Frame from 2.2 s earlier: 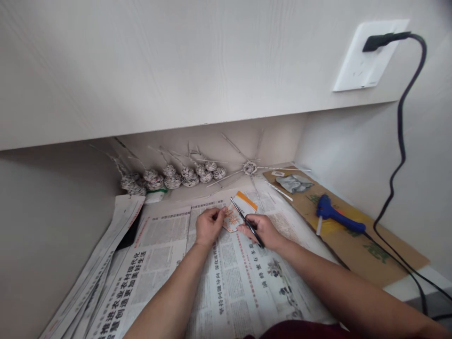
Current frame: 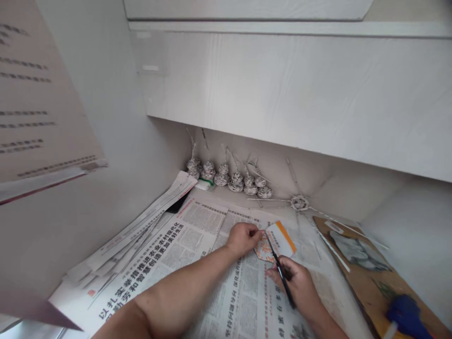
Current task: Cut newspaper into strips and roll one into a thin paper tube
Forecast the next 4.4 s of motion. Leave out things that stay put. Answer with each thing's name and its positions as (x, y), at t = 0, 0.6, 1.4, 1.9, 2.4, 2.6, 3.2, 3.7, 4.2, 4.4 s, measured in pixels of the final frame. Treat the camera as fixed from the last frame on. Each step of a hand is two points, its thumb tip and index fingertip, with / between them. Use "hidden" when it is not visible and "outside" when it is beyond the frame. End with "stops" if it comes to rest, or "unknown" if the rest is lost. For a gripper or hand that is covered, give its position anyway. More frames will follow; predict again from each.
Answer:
black scissors: (280, 268) (279, 267) (280, 268) (280, 269) (275, 268) (275, 269) (324, 298) (341, 311) (335, 312) (335, 309)

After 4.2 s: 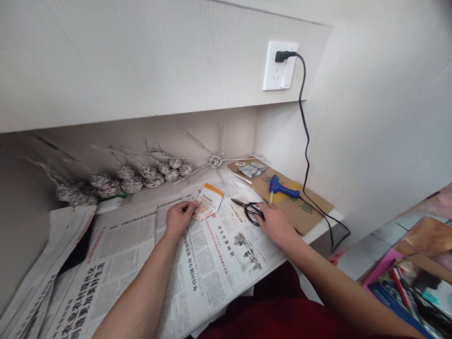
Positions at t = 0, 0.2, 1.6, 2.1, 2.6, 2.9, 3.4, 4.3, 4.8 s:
black scissors: (249, 210) (249, 209) (250, 198) stops
grey cloth rag: (251, 170) (251, 170) (251, 170) (245, 168) (232, 170) (173, 212) (185, 196) (200, 187) (228, 177)
left hand: (196, 202)/(197, 208) (196, 202)/(197, 208) (196, 201)/(197, 209) (195, 200)/(197, 209) (195, 200)/(197, 208) (162, 194)/(182, 194) (166, 194)/(181, 188) (170, 192)/(188, 185) (203, 203)/(204, 202)
right hand: (256, 214)/(256, 209) (255, 212)/(255, 206) (248, 181)/(250, 174) (243, 170)/(245, 165) (217, 160)/(219, 161) (164, 202)/(169, 202) (179, 193)/(183, 186) (195, 180)/(198, 175) unknown

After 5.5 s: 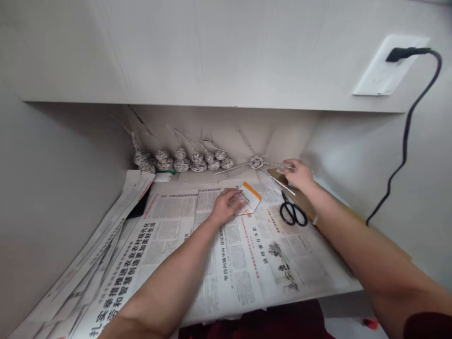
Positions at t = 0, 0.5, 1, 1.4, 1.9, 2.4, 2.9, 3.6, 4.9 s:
grey cloth rag: (290, 169) (299, 180) stops
long newspaper strip: hidden hidden hidden hidden (118, 203) (150, 199) (161, 206) (181, 229) (225, 199)
bent newspaper strip: hidden hidden hidden hidden hidden hidden (137, 198) (158, 243) (145, 221)
left hand: (244, 203)/(244, 195) (227, 186)/(230, 193) (224, 185)/(224, 191) (153, 212)/(144, 214) (114, 214)/(111, 225) (154, 212)/(142, 210) (169, 222)/(162, 228) (208, 220)/(202, 200) (131, 249)/(132, 247)
right hand: (283, 167)/(287, 162) (233, 197)/(231, 196) (235, 202)/(232, 203) (234, 201)/(232, 201) (235, 201)/(232, 201) (235, 201)/(233, 201) (236, 200)/(234, 200) (229, 212)/(225, 229) (245, 186)/(244, 188)

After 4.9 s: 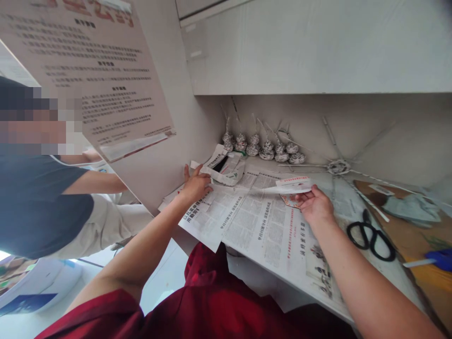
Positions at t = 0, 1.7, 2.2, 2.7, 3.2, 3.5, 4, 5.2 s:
long newspaper strip: (282, 187) (228, 224) (233, 226) (244, 223) (246, 221) (243, 224) stops
right hand: (309, 183)/(307, 185) (280, 187)/(275, 185) (273, 192)/(269, 190) (281, 189)/(277, 189) (277, 191)/(280, 201) stops

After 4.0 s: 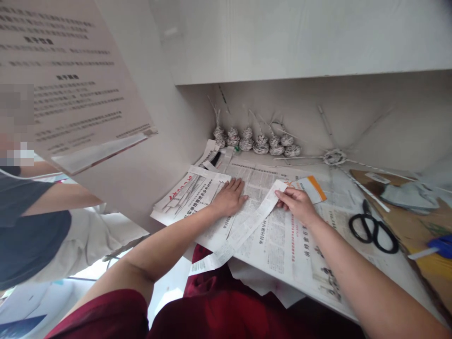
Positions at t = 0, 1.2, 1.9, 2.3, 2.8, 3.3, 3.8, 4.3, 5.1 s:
long newspaper strip: (242, 230) (243, 231) (243, 231) (242, 233) (243, 230) (242, 230) (240, 230) (240, 232) (252, 222)
left hand: (247, 195)/(243, 182) (247, 193)/(244, 181) (249, 187)/(240, 174) (249, 186)/(240, 173) (249, 185)/(241, 172) (247, 182)/(242, 174) (247, 182)/(244, 175) (278, 180)/(273, 184) (282, 187)/(278, 189)
right hand: (274, 192)/(277, 200) (274, 192)/(279, 202) (275, 192)/(278, 201) (274, 192)/(279, 202) (274, 192)/(278, 201) (274, 192)/(278, 201) (274, 192)/(272, 190) (272, 192)/(270, 189) (276, 189)/(278, 199)

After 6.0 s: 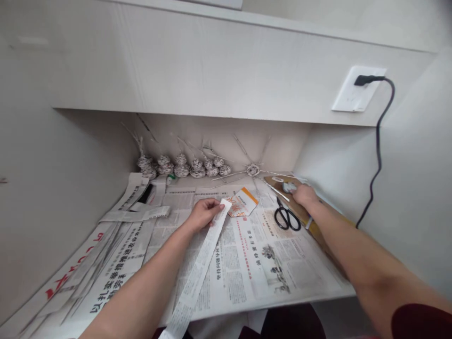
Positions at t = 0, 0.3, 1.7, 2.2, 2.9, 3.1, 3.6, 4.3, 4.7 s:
grey cloth rag: (290, 187) (281, 172) (239, 205) (242, 200) (241, 204) (242, 206) (239, 206) (245, 189) (244, 203)
left hand: (228, 206)/(223, 210) (227, 205)/(223, 208) (232, 211)/(230, 211) (232, 210)/(232, 212) (232, 209)/(233, 209) (232, 210)/(234, 211) (235, 212)/(235, 215) stops
right hand: (289, 186)/(292, 182) (280, 173)/(281, 173) (236, 206)/(232, 198) (242, 192)/(242, 200) (236, 201)/(237, 196) (238, 200)/(240, 198) (235, 212)/(238, 202) (240, 190)/(248, 200) (241, 192)/(240, 189)

